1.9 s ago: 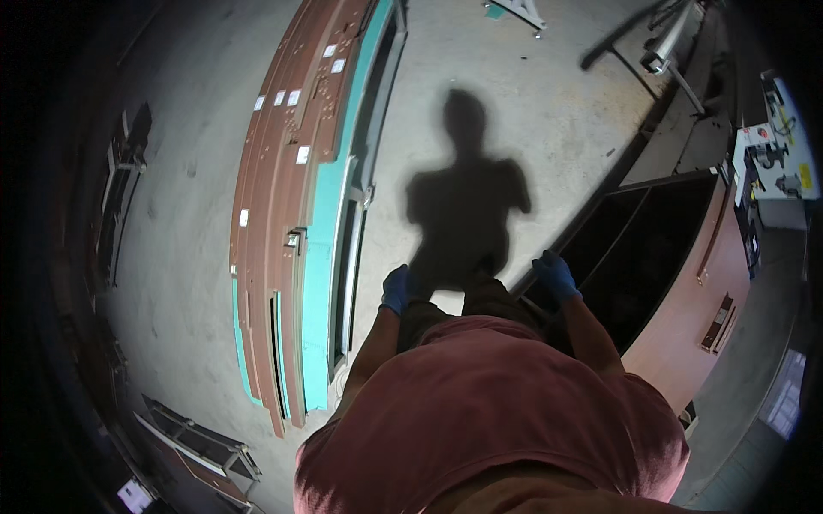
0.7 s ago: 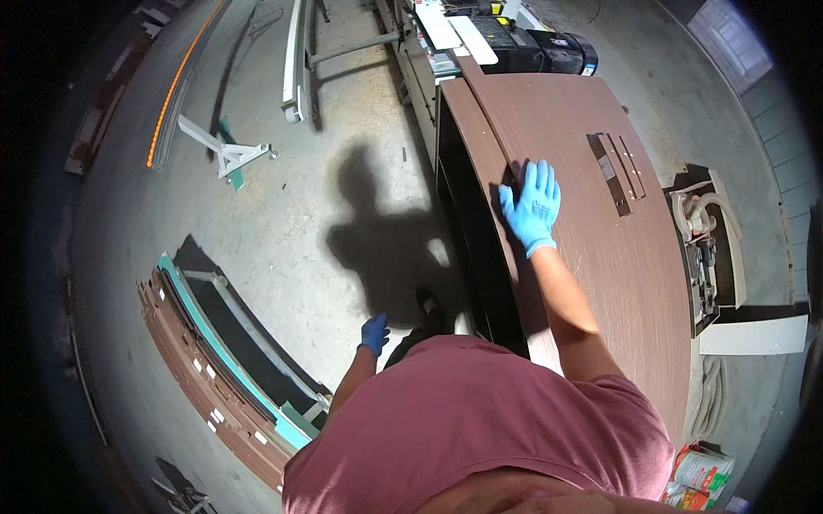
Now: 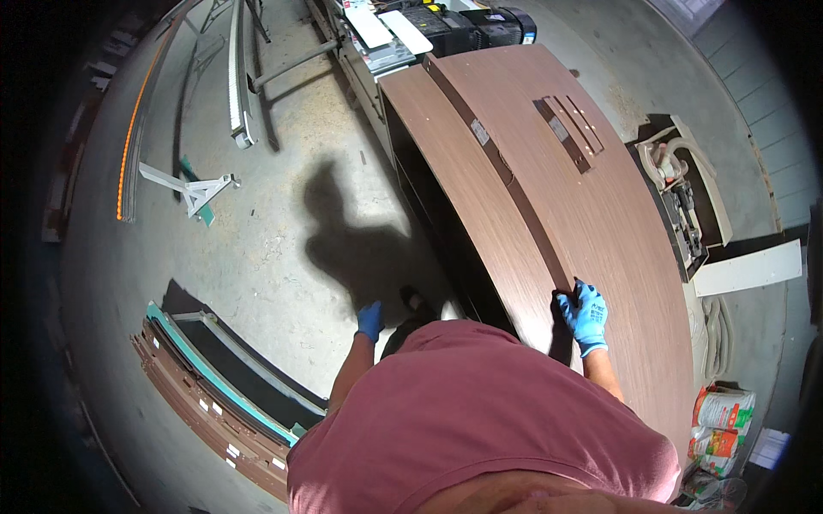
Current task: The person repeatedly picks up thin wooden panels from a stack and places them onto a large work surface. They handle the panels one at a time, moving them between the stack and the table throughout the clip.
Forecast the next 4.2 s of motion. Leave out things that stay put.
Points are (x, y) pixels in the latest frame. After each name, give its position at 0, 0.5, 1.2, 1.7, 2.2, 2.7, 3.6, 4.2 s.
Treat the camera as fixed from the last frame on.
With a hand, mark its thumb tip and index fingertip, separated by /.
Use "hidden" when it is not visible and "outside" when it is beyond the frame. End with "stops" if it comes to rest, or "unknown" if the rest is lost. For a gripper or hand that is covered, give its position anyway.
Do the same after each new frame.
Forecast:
long brown wooden strip: (513, 173) (534, 199) (521, 165) (563, 231) stops
long brown wooden strip: hidden hidden hidden hidden (453, 118) (453, 118) (459, 152) (493, 214)
left hand: (384, 302)/(383, 300) (399, 306)/(401, 305) (374, 366)/(376, 371) (381, 336)/(380, 332) (378, 357)/(380, 361) (385, 342)/(386, 346) (384, 344)/(387, 348) (381, 341)/(382, 342)
right hand: (564, 298)/(577, 280) (531, 228)/(548, 205) (499, 153)/(505, 159) (442, 263)/(436, 231) (554, 232)/(564, 227) (544, 222)/(561, 198) (504, 212)/(516, 192) (507, 240)/(520, 212)

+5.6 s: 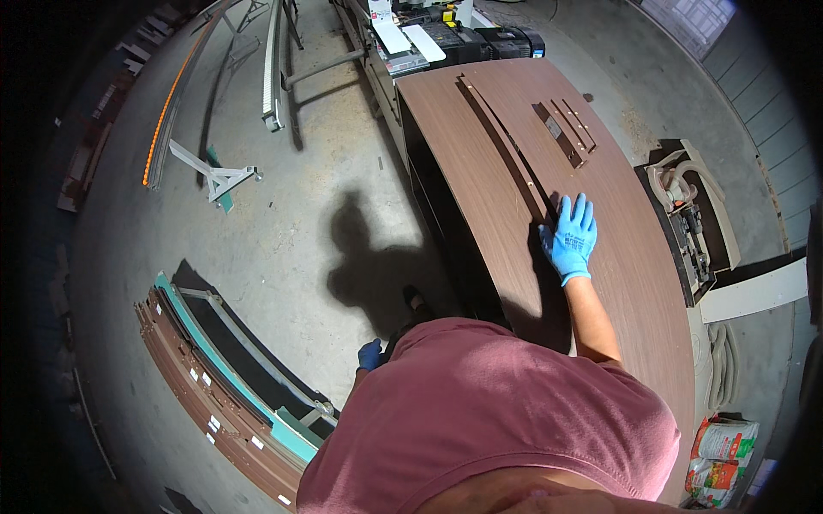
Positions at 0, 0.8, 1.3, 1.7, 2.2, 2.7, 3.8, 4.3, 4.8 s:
long brown wooden strip: (531, 190) (534, 179) (548, 186) stops
long brown wooden strip: hidden hidden hidden (425, 63) (425, 63) (425, 63) (471, 160) (495, 178) (537, 202)
left hand: (374, 337)/(379, 344) (375, 339)/(379, 346) (375, 336)/(379, 342) (378, 332)/(379, 336) (379, 332)/(382, 338) (390, 331)/(389, 336) (385, 335)/(390, 343) (380, 321)/(383, 324) (380, 325)/(385, 331)
right hand: (549, 226)/(568, 196) (540, 209)/(553, 188) (555, 226)/(567, 203) (558, 232)/(572, 207) (557, 228)/(576, 204) (511, 170)/(526, 146) (520, 233)/(535, 209) (513, 215)/(528, 191) (562, 275)/(576, 259)

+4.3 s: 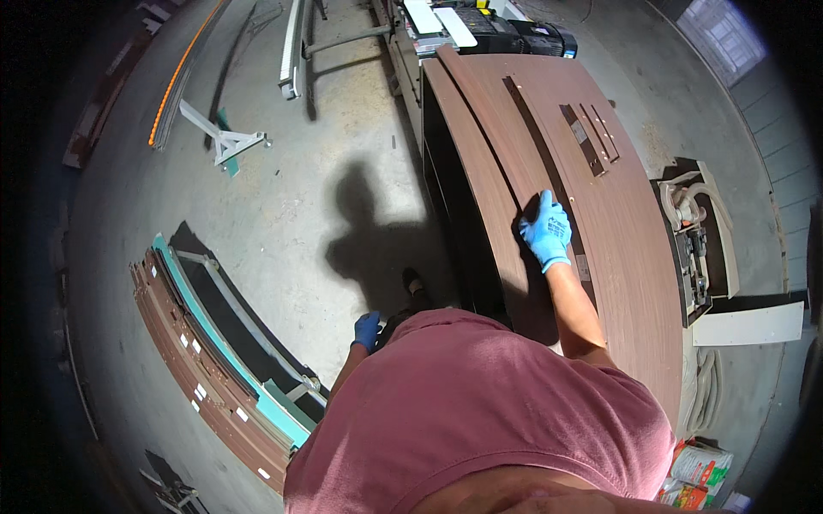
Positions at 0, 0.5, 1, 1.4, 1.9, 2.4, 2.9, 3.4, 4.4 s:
long brown wooden strip: (521, 173) (561, 205) (571, 216) (563, 184) (553, 167) (557, 169) (547, 154) stops
left hand: (377, 302)/(379, 305) (376, 306)/(380, 313) (375, 313)/(375, 318) (377, 309)/(379, 318) (380, 322)/(379, 330) (379, 309)/(384, 318) (388, 313)/(389, 321) (386, 313)/(388, 324) (376, 315)/(379, 322)
right hand: (527, 211)/(545, 188) (570, 279)/(585, 265) (583, 278)/(593, 272) (554, 212)/(585, 188) (562, 199)/(577, 186) (563, 197)/(577, 187) (561, 190)/(580, 179) (562, 189)/(579, 179) (523, 179)/(541, 152)

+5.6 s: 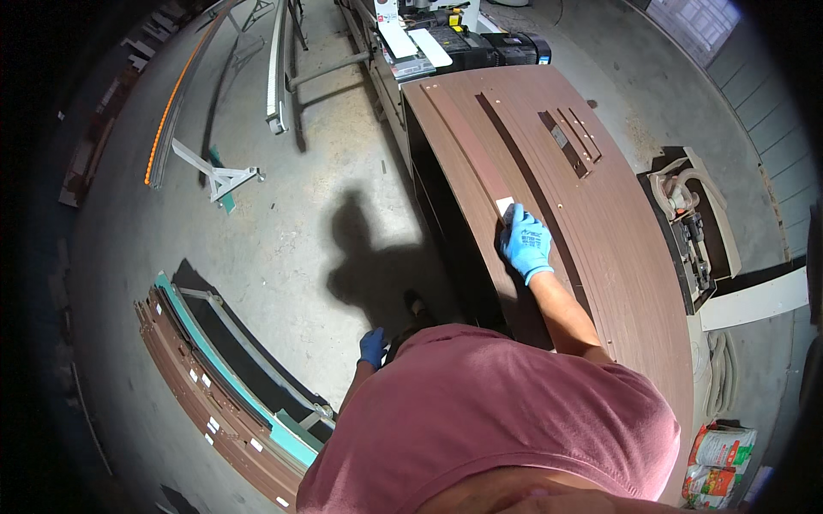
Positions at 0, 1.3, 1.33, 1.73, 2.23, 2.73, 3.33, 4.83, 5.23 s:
long brown wooden strip: (502, 199) (538, 202) (540, 201) (546, 199) stops
long brown wooden strip: hidden hidden hidden hidden hidden (409, 64) (409, 64) (485, 153) (505, 190)
left hand: (380, 325)/(382, 328) (382, 337)/(384, 342) (382, 336)/(384, 342) (384, 339)/(385, 345) (382, 334)/(387, 342) (391, 339)/(387, 343) (385, 337)/(385, 340) (383, 332)/(385, 339) (382, 329)/(383, 333)
right hand: (505, 232)/(520, 209) (541, 239)/(568, 209) (541, 235)/(569, 207) (546, 227)/(567, 208) (549, 226)/(568, 207) (547, 228)/(569, 206) (475, 164)/(487, 136) (528, 267)/(537, 244) (505, 247)/(522, 222)

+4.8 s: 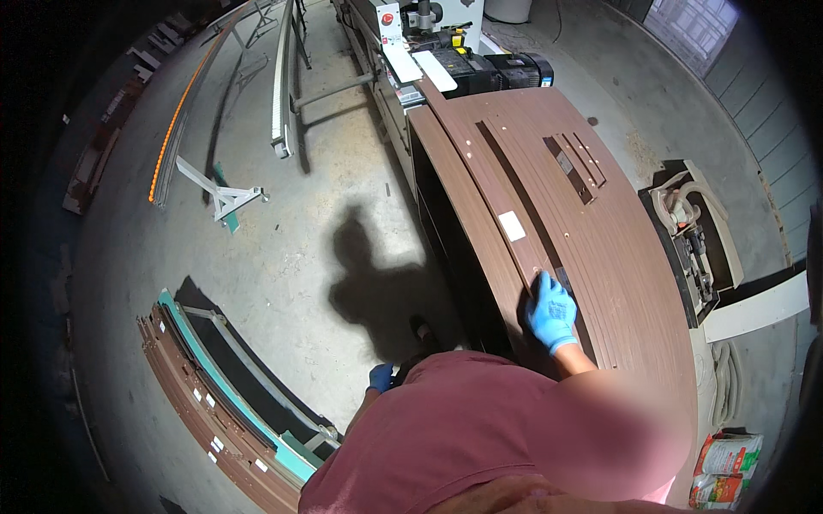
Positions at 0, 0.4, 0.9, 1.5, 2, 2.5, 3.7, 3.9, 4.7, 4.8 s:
long brown wooden strip: (495, 193) (515, 230) (540, 254) (554, 254) (530, 221) (529, 211) (554, 231) stops
long brown wooden strip: hidden hidden hidden hidden hidden hidden (415, 98) (415, 98) (436, 111) (443, 116)
left hand: (389, 359)/(391, 365) (388, 356)/(390, 359) (393, 369)/(388, 368) (397, 365)/(391, 360) (394, 354)/(398, 359) (398, 386)/(403, 392) (386, 368)/(390, 376) (388, 364)/(392, 370) (385, 361)/(385, 363) (386, 362)/(385, 364)
right hand: (535, 296)/(543, 274) (511, 278)/(529, 252) (550, 310)/(566, 288) (570, 322)/(581, 317) (553, 273)/(579, 240) (557, 261)/(584, 228) (559, 288)/(592, 250) (558, 289)/(592, 250) (454, 158)/(468, 141) (462, 161)/(471, 151)

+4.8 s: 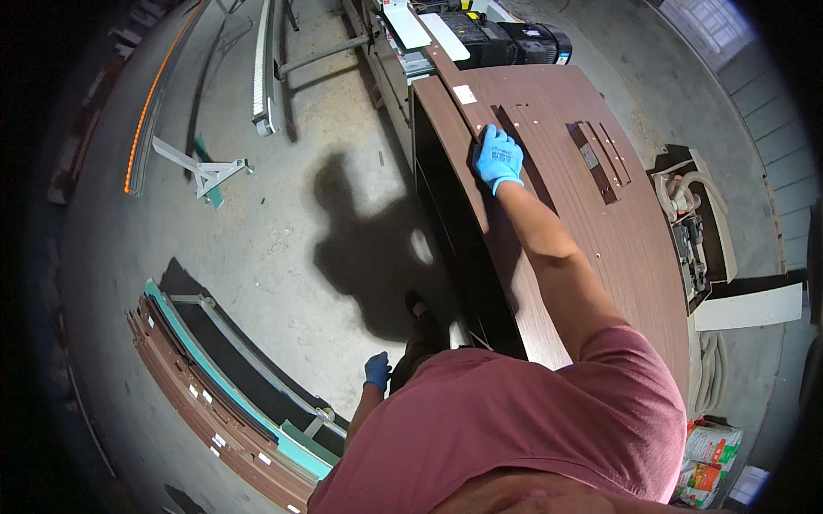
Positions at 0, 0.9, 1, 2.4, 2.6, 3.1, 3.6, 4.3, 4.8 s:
long brown wooden strip: (545, 182) (545, 182) (545, 182) (583, 248) hidden hidden hidden hidden hidden
long brown wooden strip: (465, 96) (530, 235) (538, 262) (592, 291) (580, 303) (398, 356) (327, 484) outside outside
left hand: (386, 351)/(384, 352) (390, 343)/(390, 347) (393, 335)/(394, 339) (542, 259)/(526, 235) (523, 237)/(523, 232) (416, 279)/(429, 270) (341, 457)/(339, 445) outside/(392, 513) outside/(398, 508)
right hand: (479, 144)/(489, 133) (529, 314)/(555, 278) (528, 334)/(554, 301) (574, 339)/(603, 301) (562, 362)/(577, 323) (536, 368)/(529, 326) (379, 387)/(359, 384) (348, 486)/(352, 484) (329, 492)/(319, 494)

